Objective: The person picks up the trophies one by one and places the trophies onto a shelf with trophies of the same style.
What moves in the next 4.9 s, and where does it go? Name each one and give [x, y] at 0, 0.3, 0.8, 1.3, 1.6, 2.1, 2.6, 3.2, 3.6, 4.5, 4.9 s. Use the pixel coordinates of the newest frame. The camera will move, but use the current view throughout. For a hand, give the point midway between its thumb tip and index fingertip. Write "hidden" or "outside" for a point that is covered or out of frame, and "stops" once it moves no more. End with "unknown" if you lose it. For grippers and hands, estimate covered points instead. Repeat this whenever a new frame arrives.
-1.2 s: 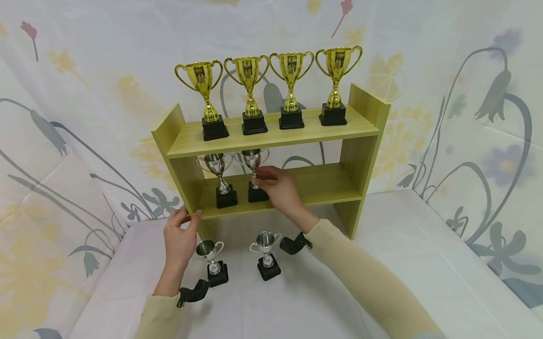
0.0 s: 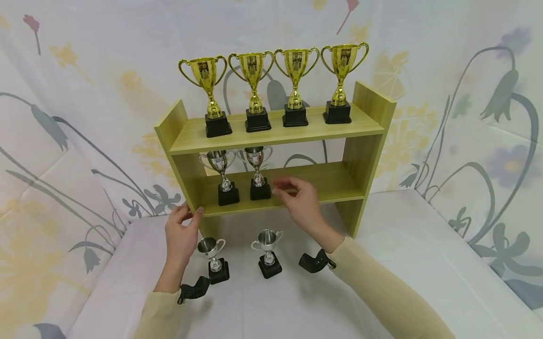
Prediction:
right hand: [275, 187] [275, 195] [278, 209] [277, 221] [275, 227] [272, 232] [270, 234] [269, 241] [270, 244] [268, 253] [269, 253]

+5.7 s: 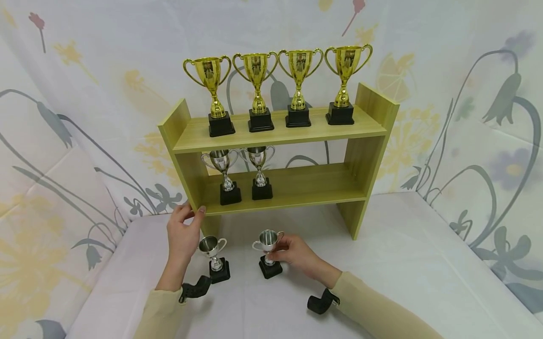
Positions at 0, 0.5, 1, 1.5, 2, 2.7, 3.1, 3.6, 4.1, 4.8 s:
small silver trophy with black base: [269, 254] [270, 254] [270, 254] [270, 254] [271, 249] [273, 246] [272, 245] [271, 244] [272, 240] [273, 238]
right hand: [270, 253] [270, 253] [270, 254] [269, 253] [271, 248] [273, 245] [272, 244] [272, 243] [272, 240] [273, 237]

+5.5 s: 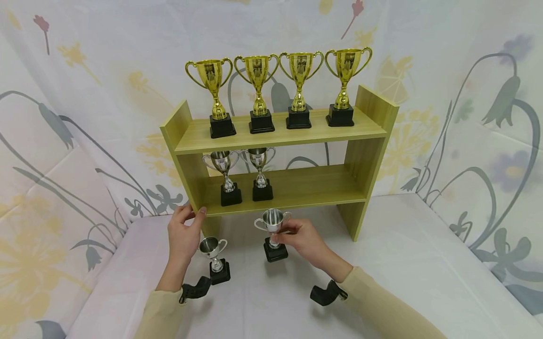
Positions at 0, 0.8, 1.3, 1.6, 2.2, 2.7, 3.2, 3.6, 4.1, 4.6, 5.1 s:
small silver trophy with black base: [274, 235] [274, 230] [274, 225] [276, 222] [278, 216] [281, 213] [283, 207] [287, 203] [289, 194] [293, 188] [294, 184]
right hand: [274, 235] [274, 230] [274, 226] [276, 224] [278, 217] [281, 213] [284, 207] [286, 203] [289, 195] [293, 188] [295, 183]

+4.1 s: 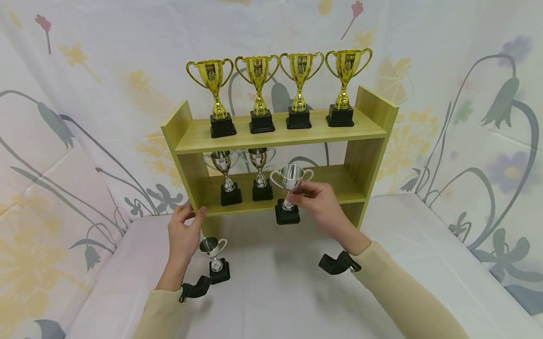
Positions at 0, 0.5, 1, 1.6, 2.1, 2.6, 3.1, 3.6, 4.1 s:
small silver trophy with black base: [289, 194] [293, 187] [294, 184] [295, 179] [295, 176] stops
right hand: [289, 194] [293, 187] [295, 183] [294, 179] [295, 175] stops

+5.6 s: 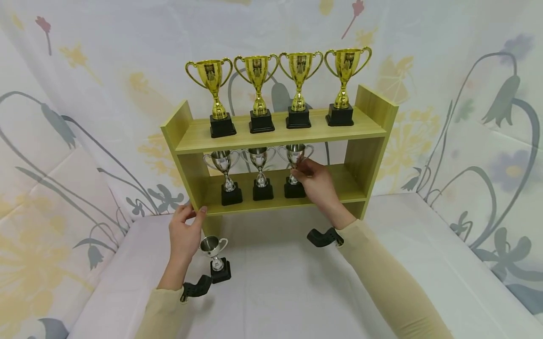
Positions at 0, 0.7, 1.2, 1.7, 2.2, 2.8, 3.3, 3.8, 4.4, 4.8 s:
right hand: [294, 171] [294, 170] [295, 170] [296, 170] [299, 173] [300, 183] [289, 200] [271, 224] [259, 238] [254, 242]

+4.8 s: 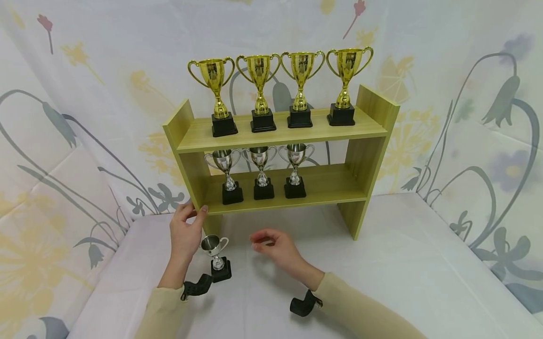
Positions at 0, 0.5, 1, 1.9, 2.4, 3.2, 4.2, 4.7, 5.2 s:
right hand: [255, 241] [246, 247] [238, 249] [228, 256] [223, 258] [218, 259] stops

